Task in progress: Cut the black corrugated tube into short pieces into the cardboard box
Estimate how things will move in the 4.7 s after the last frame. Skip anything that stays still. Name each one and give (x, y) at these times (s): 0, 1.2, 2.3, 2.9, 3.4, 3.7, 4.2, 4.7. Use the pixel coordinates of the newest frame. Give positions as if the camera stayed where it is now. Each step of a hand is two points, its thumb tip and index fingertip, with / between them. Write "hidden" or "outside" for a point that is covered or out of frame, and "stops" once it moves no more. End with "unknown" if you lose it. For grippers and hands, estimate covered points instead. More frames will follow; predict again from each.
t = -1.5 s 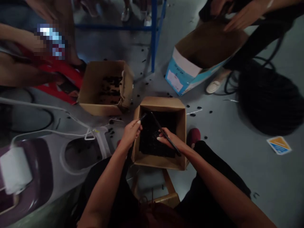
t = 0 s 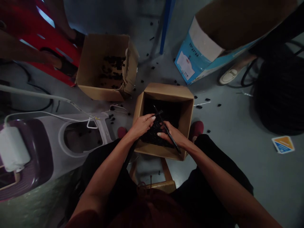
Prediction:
large black scissors: (164, 125) (165, 126) (165, 129) (165, 130) (169, 123) (174, 119) (175, 117) (179, 115)
black corrugated tube: (148, 119) (150, 121) (151, 124) (150, 124) (151, 125) (154, 129) (154, 137) (158, 127)
left hand: (155, 117)/(158, 116) (157, 119)/(159, 118) (158, 122)/(160, 123) (156, 122)/(158, 124) (157, 123)/(159, 122) (159, 128)/(159, 118) (165, 129)/(166, 126) (164, 127)/(163, 131)
right hand: (157, 134)/(159, 124) (163, 132)/(162, 129) (163, 133)/(162, 129) (164, 134)/(163, 132) (165, 129)/(165, 127) (166, 123)/(168, 120) (167, 123)/(170, 118) (170, 122)/(172, 115)

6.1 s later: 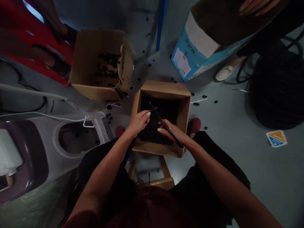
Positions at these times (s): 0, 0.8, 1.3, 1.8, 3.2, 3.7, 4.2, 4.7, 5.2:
large black scissors: (163, 123) (164, 125) (163, 125) (163, 126) (171, 116) (180, 110) (178, 111) stops
black corrugated tube: (146, 115) (148, 118) (146, 119) (146, 120) (151, 133) (153, 137) (154, 131) (156, 124) (156, 122)
left hand: (151, 114)/(153, 112) (154, 117)/(157, 117) (152, 118)/(155, 119) (152, 118)/(154, 120) (157, 130)/(160, 119) (161, 130)/(167, 127) (157, 131)/(162, 129) (159, 125)/(161, 123) (159, 122)/(160, 125)
right hand: (158, 130)/(158, 124) (159, 130)/(160, 123) (162, 130)/(161, 127) (162, 130)/(161, 129) (163, 121)/(165, 117) (170, 115)/(173, 111) (169, 118)/(172, 112) stops

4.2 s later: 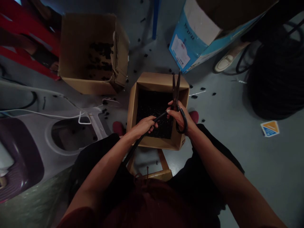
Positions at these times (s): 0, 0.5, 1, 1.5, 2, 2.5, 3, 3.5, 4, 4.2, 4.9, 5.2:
large black scissors: (176, 104) (174, 105) (175, 105) (164, 113) (161, 116) (161, 116) (162, 117) (161, 116) (161, 117) (163, 115) (170, 109) (179, 105)
black corrugated tube: (151, 125) (153, 118) (153, 116) (144, 107) (143, 108) (143, 109) (145, 111) (144, 111) (143, 112) (144, 112) (146, 132) (148, 139)
left hand: (154, 125)/(159, 123) (156, 119)/(159, 116) (156, 115)/(157, 119) (147, 107)/(148, 112) (147, 106)/(149, 103) (149, 107)/(151, 105) (150, 109)/(154, 109) (149, 110)/(153, 109) (148, 110)/(152, 109) (148, 111)/(152, 109) (157, 124)/(160, 113) (164, 131)/(166, 123)
right hand: (167, 111)/(170, 105) (166, 112)/(168, 106) (166, 111)/(168, 105) (157, 118)/(159, 115) (156, 123)/(156, 118) (156, 123)/(156, 118) (156, 122)/(157, 119) (158, 122)/(159, 122) (159, 121)/(160, 123) (158, 120)/(160, 119) (163, 112)/(165, 110) (170, 109)/(174, 104)

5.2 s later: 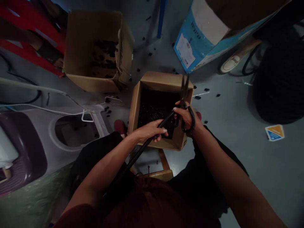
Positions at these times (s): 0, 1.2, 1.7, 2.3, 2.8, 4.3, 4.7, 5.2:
large black scissors: (183, 104) (178, 103) (177, 102) (164, 118) (165, 117) (166, 119) (176, 126) (177, 123)
black corrugated tube: (150, 138) (156, 115) (155, 117) (149, 102) (167, 101) (156, 98) (158, 99) (163, 100)
left hand: (167, 131)/(169, 123) (158, 115)/(161, 114) (158, 118)/(162, 118) (154, 104)/(153, 105) (172, 104)/(170, 104) (159, 101)/(161, 91) (159, 104)/(162, 94) (164, 105)/(167, 95)
right hand: (174, 109)/(178, 104) (168, 111)/(171, 104) (168, 109)/(171, 103) (161, 122)/(164, 118) (164, 125)/(165, 119) (169, 125)/(169, 121) (179, 130)/(179, 127) (179, 127)/(177, 124)

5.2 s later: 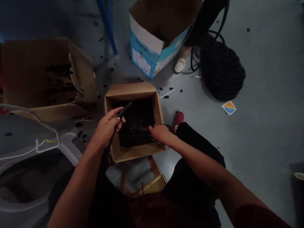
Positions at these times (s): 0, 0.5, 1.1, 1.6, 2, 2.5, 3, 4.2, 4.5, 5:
large black scissors: (149, 129) (144, 124) (141, 123) (137, 124) (138, 125) (139, 125) (138, 126) (143, 118) (144, 115) (143, 118)
black corrugated tube: (120, 115) (118, 115) (112, 116) (117, 119) (119, 122) (121, 123) (121, 124) (126, 129) (127, 141) (119, 121)
left hand: (121, 119)/(124, 109) (120, 117)/(120, 107) (116, 115)/(120, 114) (122, 118)/(125, 113) (124, 120)/(128, 117) (125, 122)/(129, 118) (125, 122)/(129, 119) (128, 129)/(131, 119) (135, 130)/(138, 125) (123, 122)/(126, 115)
right hand: (151, 132)/(151, 130) (146, 130)/(146, 126) (135, 130)/(136, 123) (132, 133)/(133, 125) (132, 134)/(134, 124) (137, 131)/(136, 127) (139, 131)/(137, 129) (136, 122)/(138, 120) stops

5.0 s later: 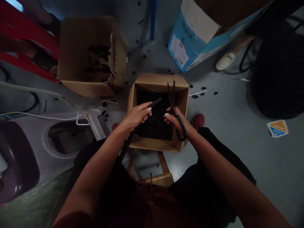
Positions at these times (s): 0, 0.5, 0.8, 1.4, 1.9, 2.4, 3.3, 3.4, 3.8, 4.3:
large black scissors: (173, 111) (164, 117) (164, 117) (164, 117) (163, 117) (163, 118) (162, 120) (162, 121) (169, 115) (174, 109)
black corrugated tube: (148, 108) (146, 106) (147, 108) (147, 110) (147, 112) (147, 113) (147, 115) (147, 115) (149, 116) (149, 132)
left hand: (153, 110)/(155, 104) (151, 107)/(154, 102) (153, 108)/(156, 105) (153, 109)/(156, 107) (153, 113)/(158, 112) (153, 114)/(157, 114) (152, 116)/(152, 118) (152, 116)/(154, 118) (153, 118)/(157, 119) (161, 124)/(164, 120)
right hand: (164, 115)/(167, 111) (157, 126)/(160, 117) (157, 126)/(159, 118) (158, 126)/(158, 119) (158, 127)/(158, 120) (159, 125)/(160, 123) (159, 125)/(161, 126) (159, 125)/(161, 127) (162, 117)/(164, 116) (165, 115)/(169, 110)

